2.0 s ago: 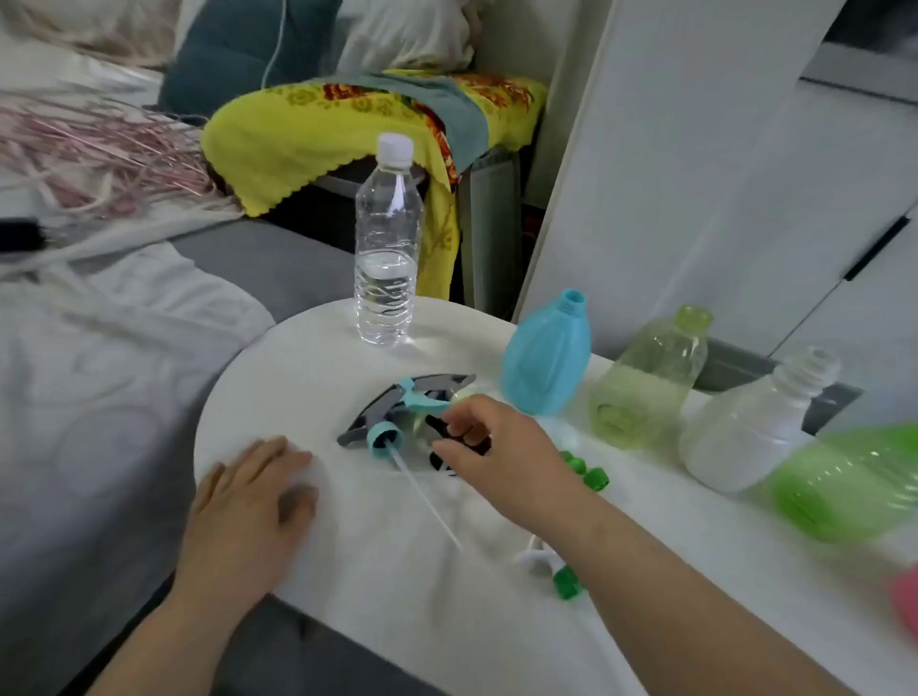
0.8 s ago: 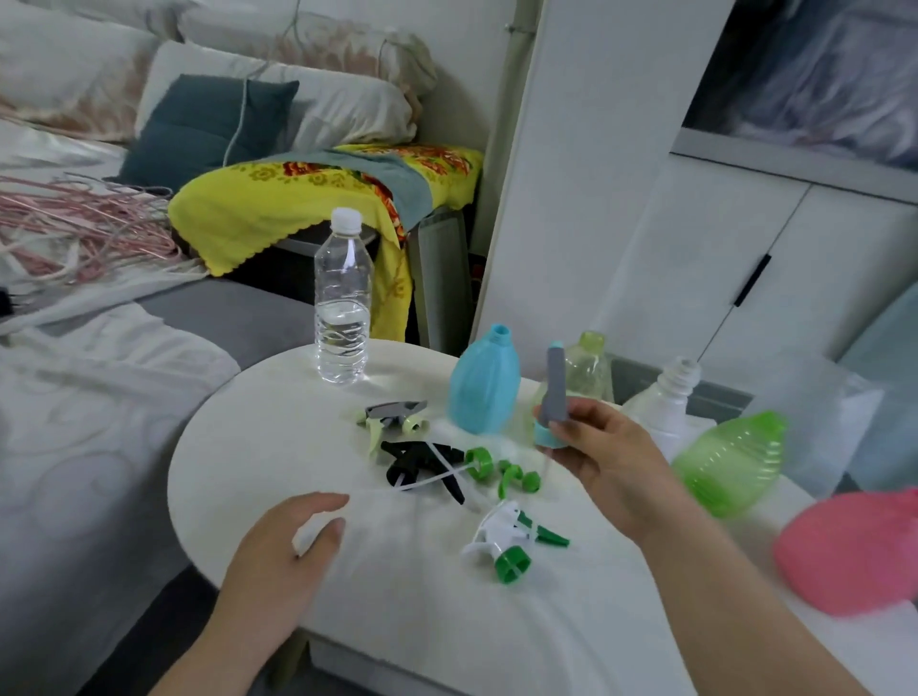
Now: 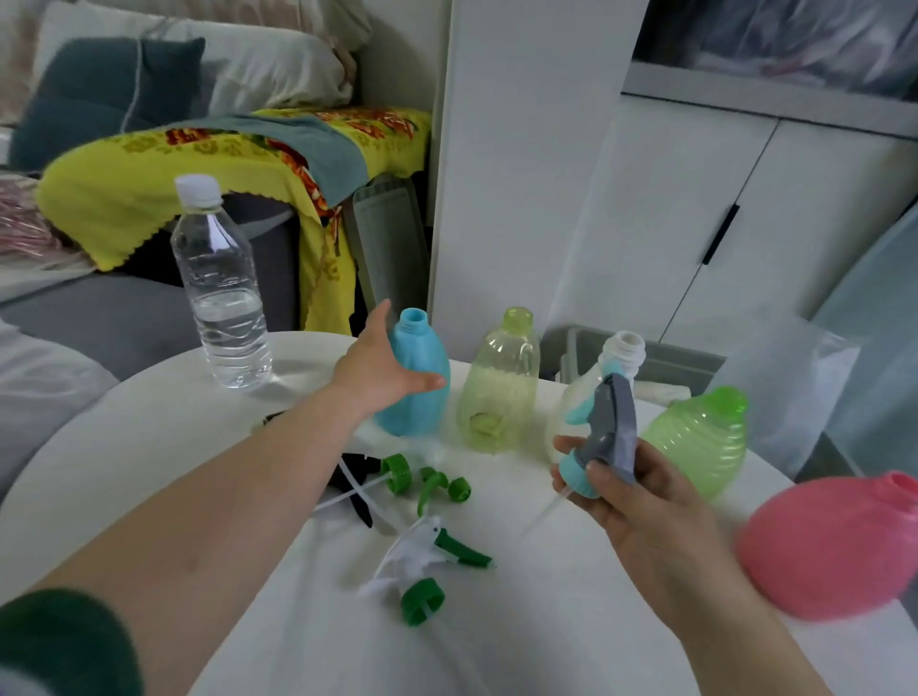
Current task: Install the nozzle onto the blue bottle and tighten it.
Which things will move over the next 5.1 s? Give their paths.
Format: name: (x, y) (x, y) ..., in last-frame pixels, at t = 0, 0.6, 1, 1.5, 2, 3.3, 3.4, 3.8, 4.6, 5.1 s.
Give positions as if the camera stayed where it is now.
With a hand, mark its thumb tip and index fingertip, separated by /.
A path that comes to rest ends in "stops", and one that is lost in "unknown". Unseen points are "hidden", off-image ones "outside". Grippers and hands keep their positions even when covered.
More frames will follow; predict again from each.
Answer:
gray and blue spray nozzle: (607, 431) (618, 441) (683, 415) (590, 334) (318, 420) (300, 478) (294, 487) (320, 494) (290, 519) (281, 480)
blue bottle: (413, 376) (406, 385) (351, 436) (273, 628) (301, 599) (304, 598) (302, 599) (299, 601) (301, 610) (302, 616)
left hand: (445, 377)/(387, 300) (415, 325)/(405, 313) (359, 355)/(340, 331) (325, 606)/(276, 541) (346, 654)/(269, 528) (341, 657)/(273, 531) (342, 660)/(275, 528) (342, 669)/(279, 526) (328, 690)/(288, 527) outside/(281, 530)
right hand: (583, 473)/(575, 442) (601, 485)/(587, 446) (664, 457)/(644, 412) (578, 393)/(552, 345) (296, 470)/(321, 428) (280, 545)/(292, 513) (280, 551)/(253, 517) (273, 556)/(287, 523) (285, 563)/(283, 528) (285, 554)/(307, 521)

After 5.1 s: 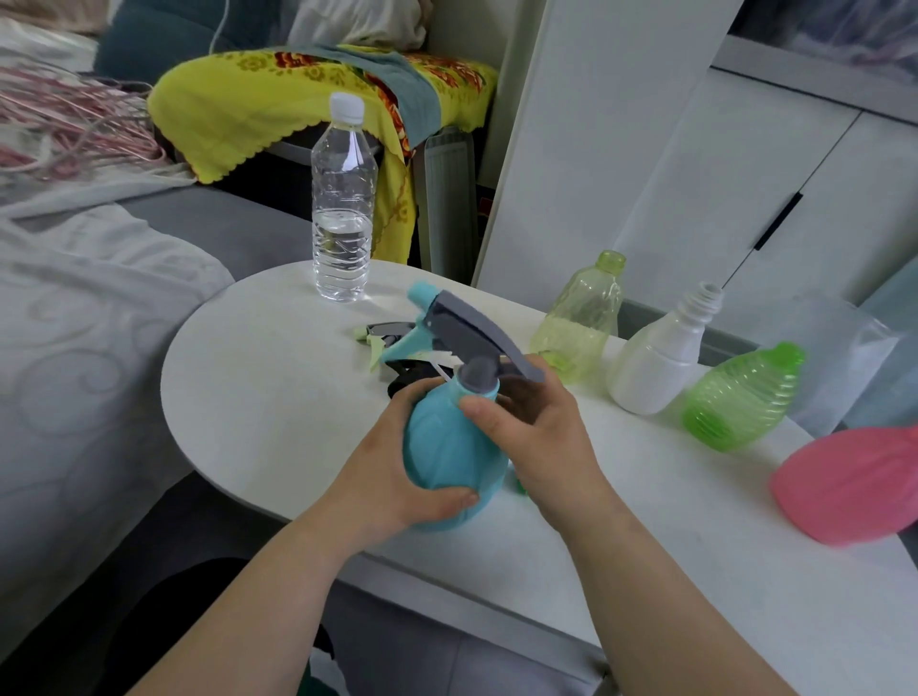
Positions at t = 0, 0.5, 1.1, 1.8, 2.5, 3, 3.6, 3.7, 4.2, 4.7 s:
gray and blue spray nozzle: (468, 337) (483, 331) (496, 331) (515, 337) (509, 334) (512, 336) (580, 186) (559, 185) (528, 213) (527, 216)
blue bottle: (453, 452) (454, 450) (452, 441) (465, 443) (491, 444) (481, 446) (525, 308) (511, 293) (495, 302) (497, 303)
left hand: (479, 500)/(453, 381) (478, 498)/(451, 377) (497, 495)/(452, 384) (498, 500)/(448, 392) (511, 502)/(470, 398) (510, 504)/(462, 393) (489, 508)/(472, 447) (488, 535)/(476, 464) (486, 536)/(471, 478) (481, 534)/(469, 476)
right hand: (451, 400)/(477, 375) (457, 397)/(485, 381) (429, 362)/(448, 377) (449, 358)/(464, 380) (469, 385)/(470, 391) (460, 379)/(473, 363) (530, 227)/(544, 213) (512, 219)/(529, 209) (492, 236)/(511, 231) (500, 247)/(549, 231)

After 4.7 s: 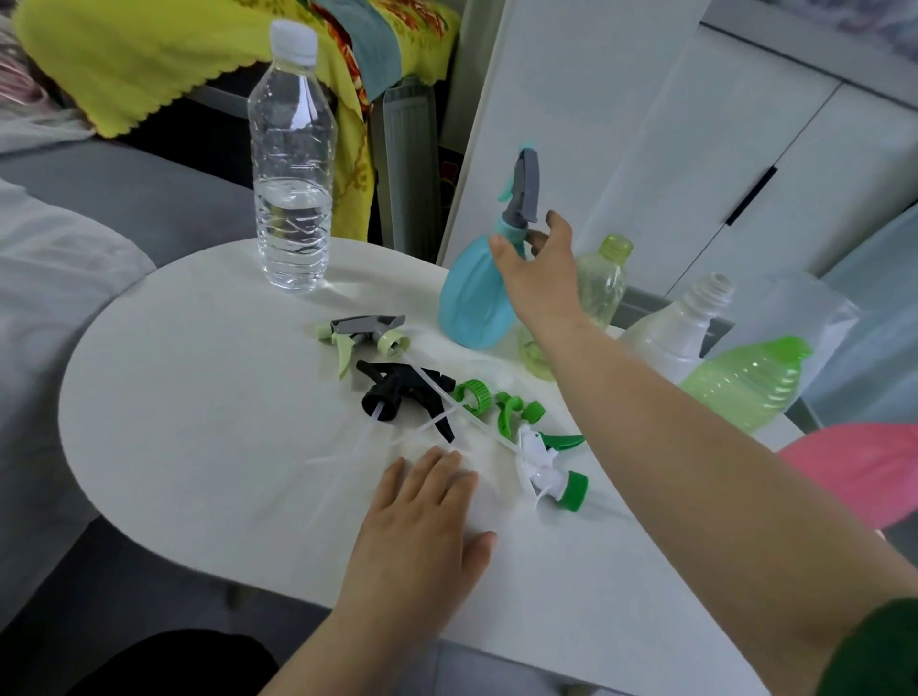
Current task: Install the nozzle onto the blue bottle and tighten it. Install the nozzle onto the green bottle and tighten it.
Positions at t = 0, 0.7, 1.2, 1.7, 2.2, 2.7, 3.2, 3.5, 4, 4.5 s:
white spray nozzle with green trigger: (544, 465) (544, 465) (544, 467) (693, 438) (904, 437) (876, 465) (901, 467) (906, 465) outside outside
ribbed green bottle: (744, 385) (744, 385) (744, 385) (744, 385) (744, 385) (744, 385) (744, 385) (755, 398) (781, 426) (684, 503)
left hand: (482, 568)/(465, 500) (494, 517)/(487, 452) (493, 517)/(482, 455) (488, 532)/(487, 481) (660, 448)/(675, 422) (733, 325)/(732, 247) (816, 380)/(812, 327) (803, 371)/(767, 317) (826, 385)/(814, 365) (737, 465)/(737, 442)
right hand: (492, 230)/(546, 210) (533, 439)/(538, 395) (557, 502)/(562, 466) (725, 481)/(750, 452) (877, 474)/(886, 462) (840, 487)/(859, 478) (869, 497)/(897, 479) (874, 501)/(900, 474) outside/(912, 477) outside

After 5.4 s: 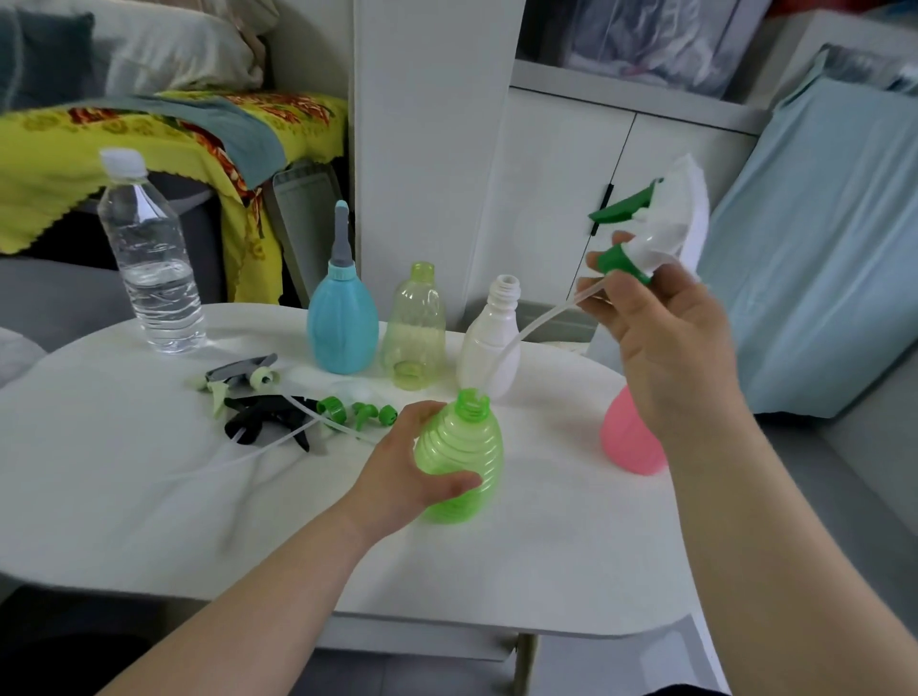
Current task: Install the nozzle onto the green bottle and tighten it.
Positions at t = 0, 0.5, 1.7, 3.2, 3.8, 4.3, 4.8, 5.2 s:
white spray nozzle with green trigger: (666, 222) (496, 344) (483, 361) (487, 362) (489, 364) (503, 370) stops
left hand: (480, 477)/(449, 407) (478, 477)/(444, 408) (476, 478)/(446, 416) (470, 492)/(461, 397) (475, 499)/(460, 414) (492, 496)/(462, 411) (490, 501)/(462, 418) (486, 501)/(462, 416)
right hand: (604, 278)/(607, 245) (470, 400)/(471, 365) (452, 404)/(475, 390) (464, 414)/(469, 384) (462, 412)/(479, 387) (460, 407)/(495, 394) (475, 408)/(488, 387) (466, 407)/(485, 393)

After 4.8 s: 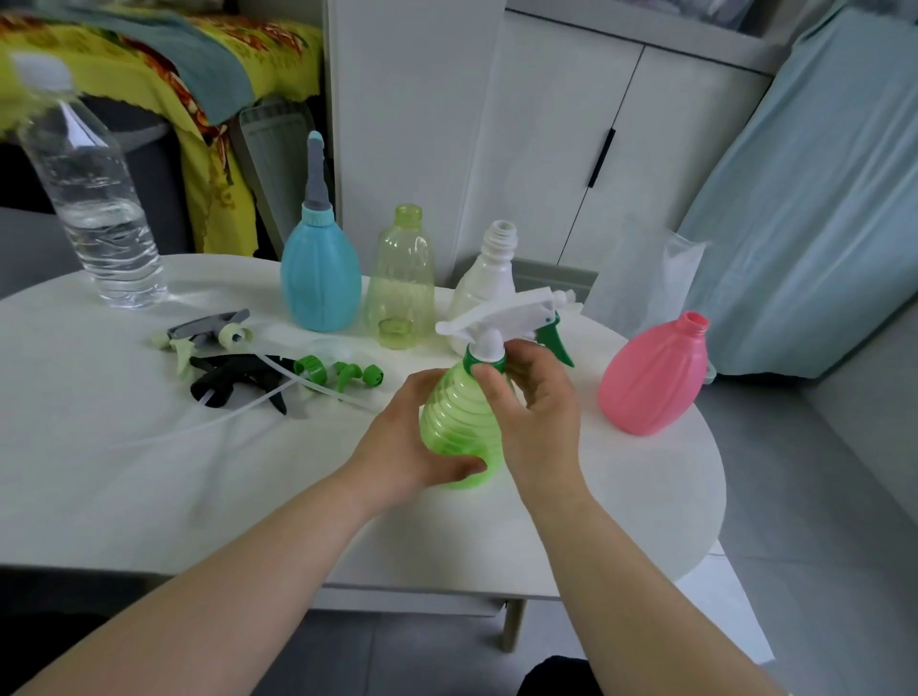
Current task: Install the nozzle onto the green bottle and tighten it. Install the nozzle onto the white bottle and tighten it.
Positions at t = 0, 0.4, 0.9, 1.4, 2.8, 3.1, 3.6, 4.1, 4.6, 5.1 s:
white spray nozzle with green trigger: (505, 320) (508, 323) (502, 319) (506, 322) (607, 236) (601, 247) stops
ribbed green bottle: (463, 425) (462, 426) (458, 423) (458, 422) (559, 326) stops
left hand: (484, 464)/(454, 377) (479, 465)/(454, 375) (476, 465)/(451, 375) (481, 461)/(452, 374) (438, 476)/(425, 434) (441, 464)/(434, 409) (446, 467)/(434, 404) (359, 476)/(366, 462) (290, 567)/(296, 505) (296, 501)/(310, 443)
right hand: (469, 365)/(484, 342) (459, 364)/(481, 348) (457, 357)/(472, 344) (461, 363)/(472, 346) (566, 262)/(569, 253) (561, 270)/(566, 258) (559, 277)/(574, 258) (493, 306)/(499, 266) (312, 342)/(347, 363) (302, 355)/(337, 370)

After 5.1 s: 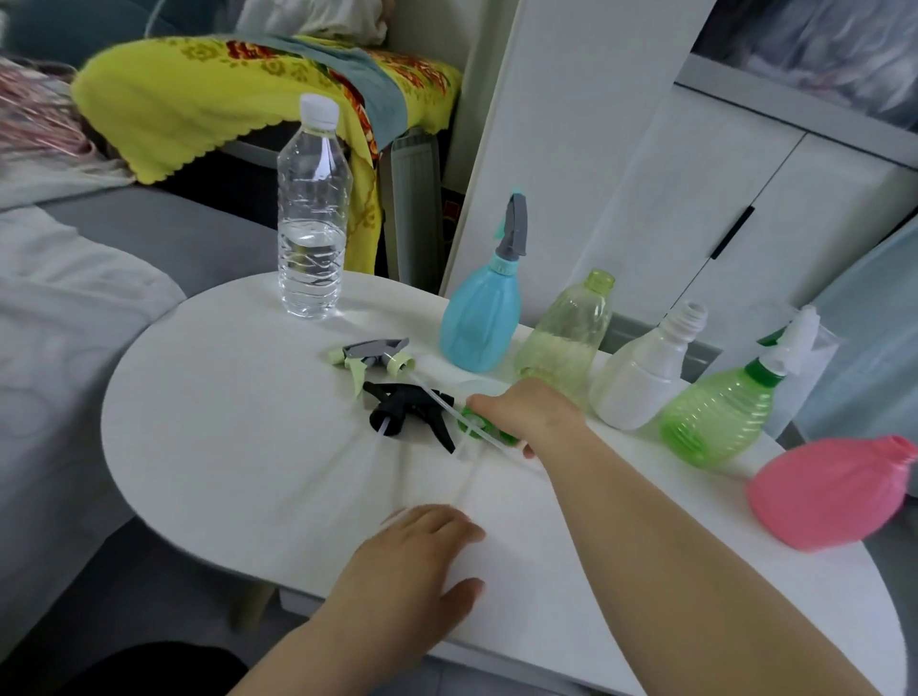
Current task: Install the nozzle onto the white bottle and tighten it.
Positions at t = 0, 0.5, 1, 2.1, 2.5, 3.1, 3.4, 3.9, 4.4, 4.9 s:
clear spray nozzle with green trim: (491, 423) (521, 427) (519, 444) (717, 393) (871, 444) outside outside outside (750, 348) (758, 373)
white bottle: (641, 373) (641, 373) (641, 373) (641, 373) (641, 373) (649, 383) (669, 447) (659, 478) (663, 483) (666, 484)
left hand: (494, 565)/(502, 504) outside/(536, 682) (453, 551)/(462, 544) (478, 553)/(493, 524) (672, 397)/(681, 368) (698, 336)/(678, 314) (710, 402)/(725, 371) (704, 455)/(700, 416) (707, 459)/(701, 429) (713, 459)/(705, 432)
right hand: (470, 400)/(504, 422) (523, 409)/(554, 439) (495, 427)/(529, 441) (698, 427)/(696, 411) (825, 457)/(838, 450) (896, 505)/(898, 485) outside outside (730, 402)/(717, 370) (698, 414)/(743, 387)

